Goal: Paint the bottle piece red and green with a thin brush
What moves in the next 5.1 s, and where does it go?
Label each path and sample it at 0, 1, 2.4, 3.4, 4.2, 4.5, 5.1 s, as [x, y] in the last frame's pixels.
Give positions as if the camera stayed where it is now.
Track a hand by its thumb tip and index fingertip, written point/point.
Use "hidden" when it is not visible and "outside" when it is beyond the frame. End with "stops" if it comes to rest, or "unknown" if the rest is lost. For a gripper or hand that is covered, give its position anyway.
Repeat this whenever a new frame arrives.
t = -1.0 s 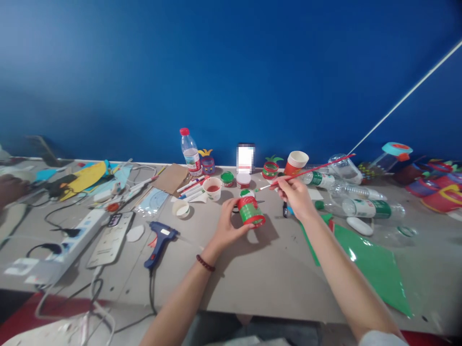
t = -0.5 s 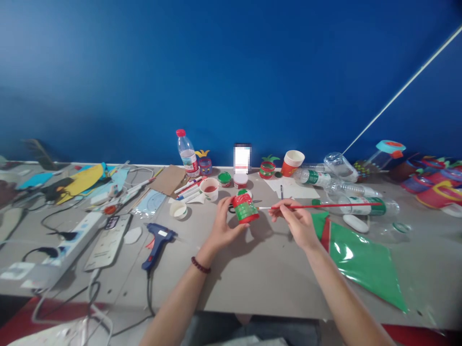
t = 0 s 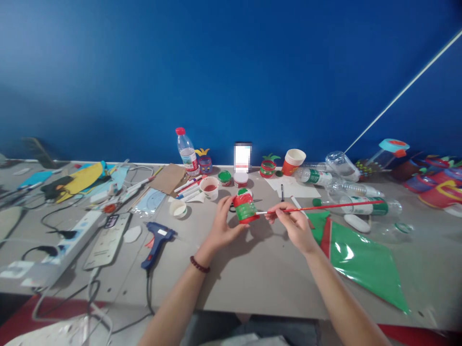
red and green painted bottle piece: [245, 209] [246, 210] [245, 212] [247, 213] [250, 218] stops
thin red paintbrush: [315, 208] [314, 209] [325, 213] [328, 209] [322, 216] [328, 218] [323, 218]
left hand: [248, 224]/[236, 197] [249, 225]/[238, 198] [249, 226]/[240, 198] [250, 225]/[242, 199] [256, 229]/[250, 203] stops
right hand: [277, 209]/[270, 213] [271, 212]/[266, 218] [275, 213]/[270, 217] [279, 209]/[273, 214] [270, 214]/[264, 219] [272, 215]/[266, 218] [269, 216]/[263, 220]

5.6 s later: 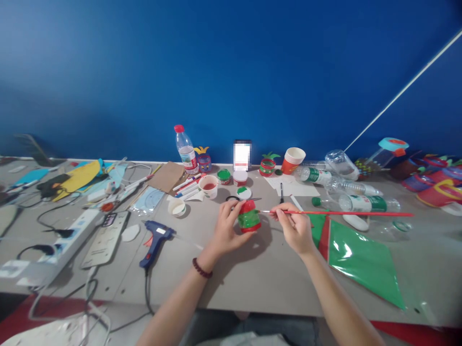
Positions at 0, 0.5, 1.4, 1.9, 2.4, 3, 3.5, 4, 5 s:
thin red paintbrush: [335, 213] [325, 211] [321, 213] [332, 212] [322, 215] [328, 210] [322, 213] [327, 211] [304, 243]
right hand: [278, 210]/[272, 214] [279, 210]/[273, 214] [276, 213]/[269, 218] [278, 211]/[273, 215] [274, 216]/[267, 220] [279, 211]/[274, 217] [274, 217]/[268, 222] [278, 213]/[273, 218] [268, 233]/[272, 200]

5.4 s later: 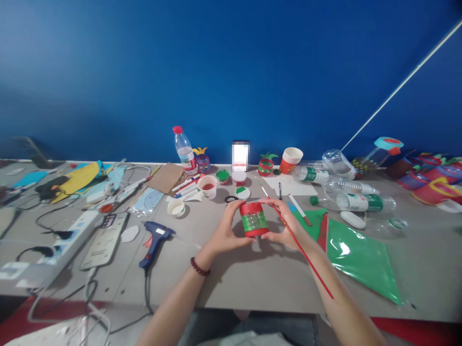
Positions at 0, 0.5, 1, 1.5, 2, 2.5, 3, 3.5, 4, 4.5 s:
thin red paintbrush: [296, 241] [316, 222] [314, 213] [317, 209] [331, 205] [293, 164] [264, 168] [259, 170] [255, 171] [259, 170]
left hand: [256, 240]/[245, 201] [254, 232]/[241, 196] [252, 230]/[246, 202] [253, 230]/[247, 203] [254, 234]/[244, 204] [254, 229]/[244, 201] [252, 223]/[243, 199] [252, 220]/[243, 199] stops
right hand: [260, 235]/[263, 202] [278, 211]/[267, 206] [274, 211]/[265, 214] [275, 208]/[267, 213] [286, 199]/[280, 202] [260, 175]/[258, 180] [248, 178]/[244, 181] [243, 180]/[239, 184] stops

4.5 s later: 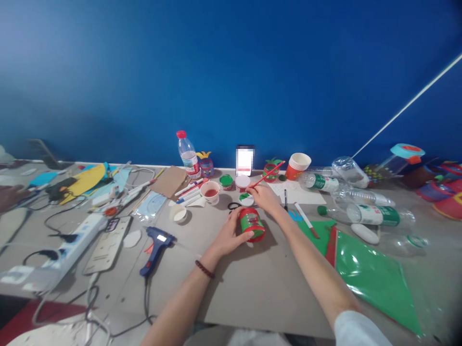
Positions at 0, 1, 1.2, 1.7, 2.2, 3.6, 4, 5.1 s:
thin red paintbrush: [264, 178] [307, 171] [322, 195] [320, 224] [325, 224] [334, 225] [324, 219] [331, 223]
left hand: [253, 232]/[245, 208] [254, 238]/[242, 206] [253, 239]/[241, 207] [255, 242]/[246, 210] [256, 244]/[249, 212] [256, 244]/[249, 212] [257, 246]/[248, 213] [253, 239]/[247, 211]
right hand: [249, 188]/[244, 192] [277, 178]/[273, 184] [288, 194]/[281, 197] [276, 224]/[273, 225] [275, 224]/[272, 225] [279, 222]/[277, 225] [286, 218]/[284, 221] [285, 220]/[282, 223]

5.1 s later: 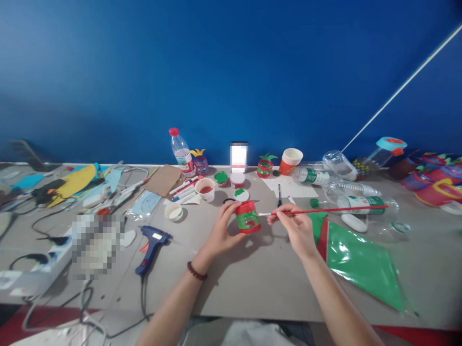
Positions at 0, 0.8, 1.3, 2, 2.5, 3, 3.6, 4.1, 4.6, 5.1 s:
thin red paintbrush: [320, 210] [333, 216] [321, 212] [321, 218] [332, 220] [317, 216] [323, 213] [335, 215] [334, 227] [325, 224]
right hand: [277, 211]/[275, 214] [277, 212]/[274, 215] [276, 212]/[274, 215] [270, 217]/[268, 219] [272, 215]/[270, 218] [269, 217]/[266, 220] [276, 213]/[273, 217] [278, 212]/[276, 216] [271, 218]/[268, 220] [270, 219]/[267, 219]

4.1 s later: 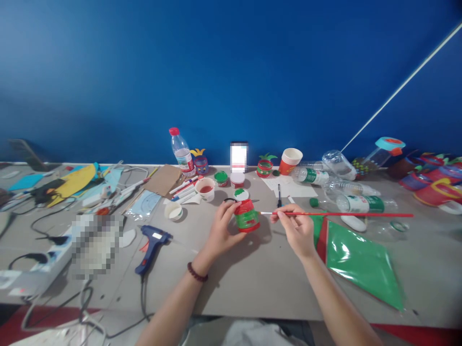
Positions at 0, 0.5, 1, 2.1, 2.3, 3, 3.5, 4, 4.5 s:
thin red paintbrush: [334, 214] [333, 226] [324, 222] [330, 223] [333, 222] [331, 218] [323, 221] [326, 214] [317, 213]
right hand: [277, 211]/[275, 215] [271, 217]/[267, 219] [269, 218]/[267, 219] [270, 218]/[267, 221] [274, 214]/[271, 219] [274, 214]/[272, 218] [268, 219]/[265, 223] [277, 211]/[275, 214] [268, 215]/[265, 219]

